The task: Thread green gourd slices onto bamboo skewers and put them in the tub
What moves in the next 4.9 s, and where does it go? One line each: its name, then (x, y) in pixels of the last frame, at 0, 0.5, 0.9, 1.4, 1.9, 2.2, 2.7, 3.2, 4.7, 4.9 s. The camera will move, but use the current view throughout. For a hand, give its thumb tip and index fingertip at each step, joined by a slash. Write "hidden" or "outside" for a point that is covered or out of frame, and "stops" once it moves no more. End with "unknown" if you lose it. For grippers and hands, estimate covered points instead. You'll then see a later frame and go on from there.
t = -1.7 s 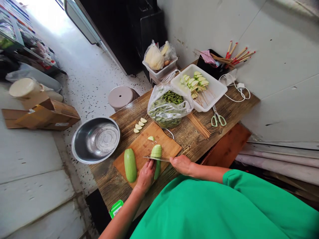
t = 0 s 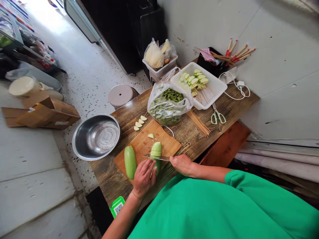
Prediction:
steel cleaver: (159, 158) (161, 161) (157, 161) (156, 160) (158, 160) (161, 160) (156, 163) (157, 161) (159, 164) (157, 164)
left hand: (155, 168)/(157, 161) (153, 157)/(153, 156) (153, 168)/(158, 164) (154, 168)/(158, 164) (153, 166)/(156, 160) (158, 157)/(157, 157) (154, 171)/(159, 164) (154, 171)/(158, 164) (152, 170)/(153, 166) (154, 173)/(157, 169)
right hand: (175, 162)/(173, 161) (175, 165)/(173, 164) (175, 165)/(173, 165) (175, 165)/(173, 164) (174, 162)/(172, 161) (174, 163)/(172, 162) (175, 167)/(172, 166) (174, 166)/(173, 165) (176, 168)/(174, 168) (176, 169)/(173, 168)

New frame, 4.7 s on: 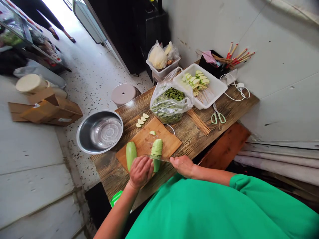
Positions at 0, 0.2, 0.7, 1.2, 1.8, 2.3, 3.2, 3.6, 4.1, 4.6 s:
steel cleaver: (159, 159) (157, 159) (157, 158) (158, 157) (157, 159) (157, 160) (157, 163) (157, 163) (158, 162) (156, 165)
left hand: (153, 164)/(154, 160) (154, 168)/(158, 164) (154, 167)/(158, 162) (154, 167)/(158, 160) (154, 168)/(158, 162) (154, 168)/(158, 163) (154, 170)/(158, 165) stops
right hand: (176, 164)/(174, 163) (175, 165)/(173, 164) (175, 165)/(173, 164) (175, 163)/(173, 162) (175, 164)/(173, 163) (175, 166)/(173, 166) (175, 167)/(174, 167) (175, 167)/(173, 167) (175, 167)/(174, 167) (175, 170)/(173, 170)

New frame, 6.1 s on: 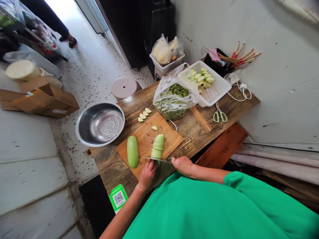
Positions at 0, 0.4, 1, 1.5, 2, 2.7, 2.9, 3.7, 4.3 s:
right hand: (177, 164)/(175, 163) (177, 166)/(176, 166) (178, 166)/(175, 165) (177, 166)/(175, 165) (177, 167)/(176, 167) (179, 170)/(177, 169) (177, 167)/(176, 167) (179, 171)/(177, 170) (180, 170)/(177, 169)

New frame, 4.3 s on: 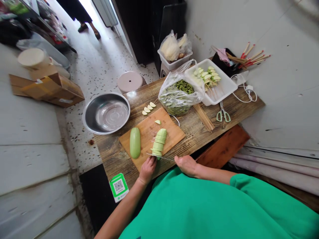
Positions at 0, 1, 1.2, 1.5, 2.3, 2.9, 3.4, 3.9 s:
steel cleaver: (162, 157) (161, 157) (161, 158) (161, 159) (162, 157) (161, 156) (155, 148) (174, 133)
right hand: (180, 162)/(177, 162) (181, 164)/(177, 162) (181, 164)/(177, 163) (181, 165)/(177, 163) (178, 162)/(176, 161) (177, 162)/(176, 161) (173, 154)/(174, 154) (188, 138)/(186, 135)

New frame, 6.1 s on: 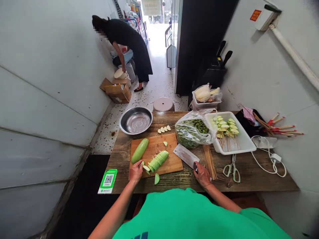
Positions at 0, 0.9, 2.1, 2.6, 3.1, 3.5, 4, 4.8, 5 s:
steel cleaver: (187, 157) (188, 157) (188, 157) (188, 157) (188, 157) (188, 157) (188, 157) (187, 159) (178, 158)
green gourd half: (158, 161) (158, 161) (157, 162) (160, 149) (160, 146) (162, 143) stops
green gourd half: (140, 151) (140, 151) (140, 151) (140, 151) (140, 151) (143, 144) (142, 144) (154, 161) (164, 160)
half-moon gourd slice: (146, 168) (144, 163) hidden (143, 159) (143, 159) (143, 159) (143, 159) hidden hidden
left hand: (142, 164)/(144, 160) (154, 177)/(149, 164) unknown
right hand: (196, 170)/(195, 162) (171, 175)/(168, 172) (164, 170)/(161, 152) (165, 154)/(164, 142) (164, 153)/(164, 142) (144, 179)/(142, 172) (150, 163)/(151, 156) (196, 170)/(195, 163) (188, 174)/(186, 169)

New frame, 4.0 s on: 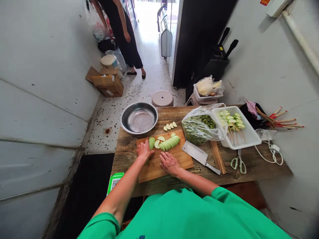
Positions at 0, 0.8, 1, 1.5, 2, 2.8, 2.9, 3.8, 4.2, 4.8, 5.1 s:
steel cleaver: (197, 154) (196, 156) (189, 156) (184, 159) (183, 158) (184, 158) (184, 159) (187, 160) (187, 160) (182, 159) (182, 158)
green gourd half: (151, 144) (165, 161) (175, 160) (175, 161) (175, 160) (177, 160) (177, 160) (178, 163) (178, 163) (173, 164) (174, 163)
left hand: (153, 151)/(147, 138) (163, 168)/(165, 154) (173, 167)/(175, 157) (176, 161)/(178, 160) (177, 161)/(178, 162) (177, 159)/(180, 158) (177, 159)/(180, 157) (194, 151)/(184, 155) (193, 149)/(186, 153) (174, 161)/(174, 162) (175, 161)/(175, 162)
right hand: (162, 164)/(161, 155) (209, 167)/(206, 159) (204, 172)/(199, 166) (201, 174)/(197, 171) stops

